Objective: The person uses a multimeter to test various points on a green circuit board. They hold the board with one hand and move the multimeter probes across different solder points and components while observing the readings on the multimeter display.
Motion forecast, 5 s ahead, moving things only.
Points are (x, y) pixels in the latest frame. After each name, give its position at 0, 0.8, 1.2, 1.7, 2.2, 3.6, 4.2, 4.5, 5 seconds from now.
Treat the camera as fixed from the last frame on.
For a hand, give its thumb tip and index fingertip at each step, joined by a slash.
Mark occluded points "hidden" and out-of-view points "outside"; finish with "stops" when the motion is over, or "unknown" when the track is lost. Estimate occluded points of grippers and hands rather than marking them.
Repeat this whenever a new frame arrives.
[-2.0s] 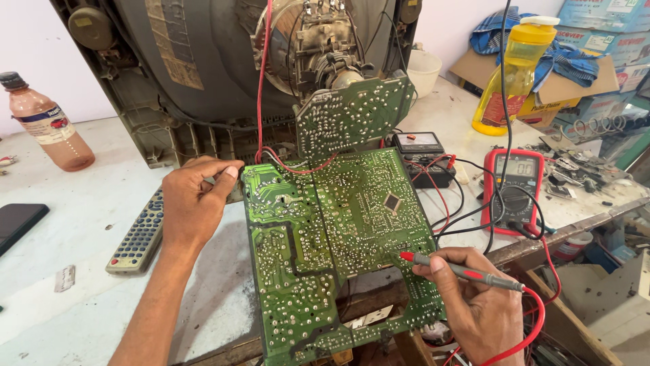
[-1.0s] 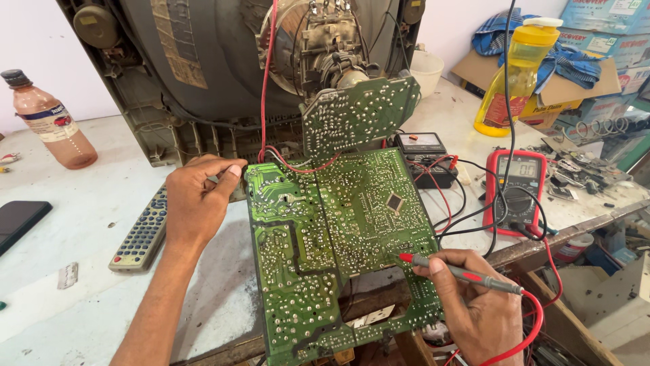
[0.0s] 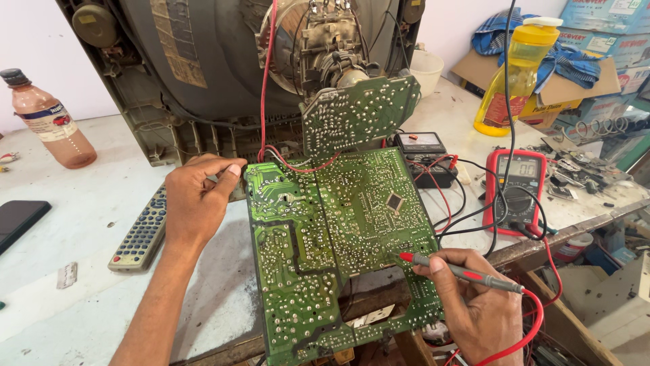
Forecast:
red-tipped multimeter probe: (462, 272) (462, 273) (445, 291) (414, 282) (415, 279) (409, 281) (447, 230) (460, 226) (476, 251)
left hand: (236, 168)/(243, 161) (236, 168)/(243, 161) (237, 169)/(244, 160) (238, 170)/(244, 162) (238, 173)/(244, 162) (237, 181)/(238, 173) stops
right hand: (438, 261)/(433, 259) (436, 263)/(434, 260) (424, 271)/(419, 255) (389, 264)/(393, 246) (388, 256)/(391, 245) (386, 260)/(390, 245) (424, 216)/(422, 201) (437, 212)/(435, 199) (455, 235)/(451, 222)

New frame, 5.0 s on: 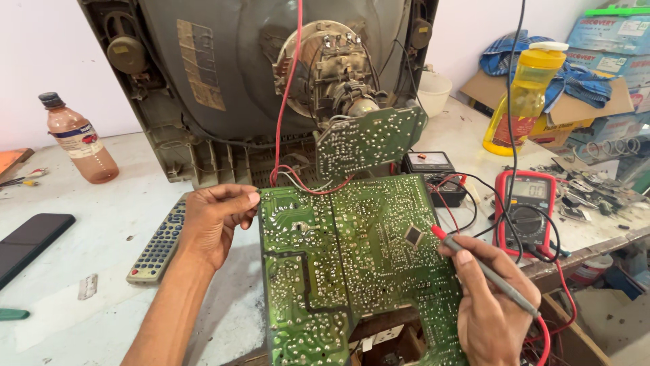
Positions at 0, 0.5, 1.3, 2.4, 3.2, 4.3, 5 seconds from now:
red-tipped multimeter probe: (485, 271) (471, 298) (434, 284) (417, 271) (413, 270) (420, 277) (415, 276)
right hand: (463, 255)/(459, 241) (449, 279)/(447, 261) (405, 267)/(405, 251) (390, 259)/(392, 238) (386, 260)/(388, 240) stops

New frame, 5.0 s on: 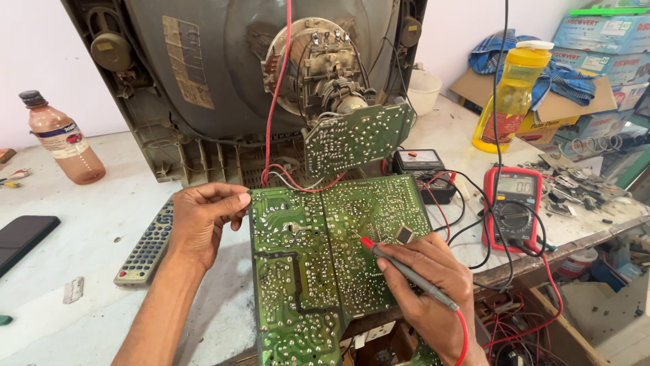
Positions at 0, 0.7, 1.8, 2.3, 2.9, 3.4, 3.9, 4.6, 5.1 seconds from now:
red-tipped multimeter probe: (409, 273) (407, 274) (417, 245) (414, 243) (414, 243) (414, 244) (418, 249) (419, 252) (418, 255)
right hand: (382, 260)/(384, 242) (379, 260)/(382, 243) (391, 232)/(389, 218) (388, 232)/(387, 217) (388, 234)/(388, 217) (388, 234)/(387, 218) (392, 238)/(391, 225) (395, 240)/(391, 228) (392, 244)/(388, 231)

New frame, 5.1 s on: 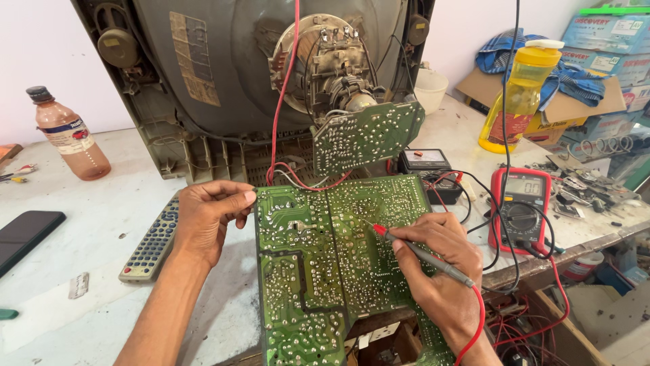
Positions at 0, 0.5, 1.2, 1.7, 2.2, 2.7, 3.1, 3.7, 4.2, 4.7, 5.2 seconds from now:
red-tipped multimeter probe: (424, 255) (423, 253) (415, 252) (414, 252) (405, 257) (400, 260) (407, 269) (406, 274) stops
right hand: (397, 243)/(393, 230) (397, 240)/(395, 227) (389, 241)/(388, 226) (389, 240)/(388, 226) (378, 249)/(375, 230) (374, 252)/(373, 232) (380, 257)/(376, 242) (378, 264)/(374, 250) (378, 268)/(374, 254) stops

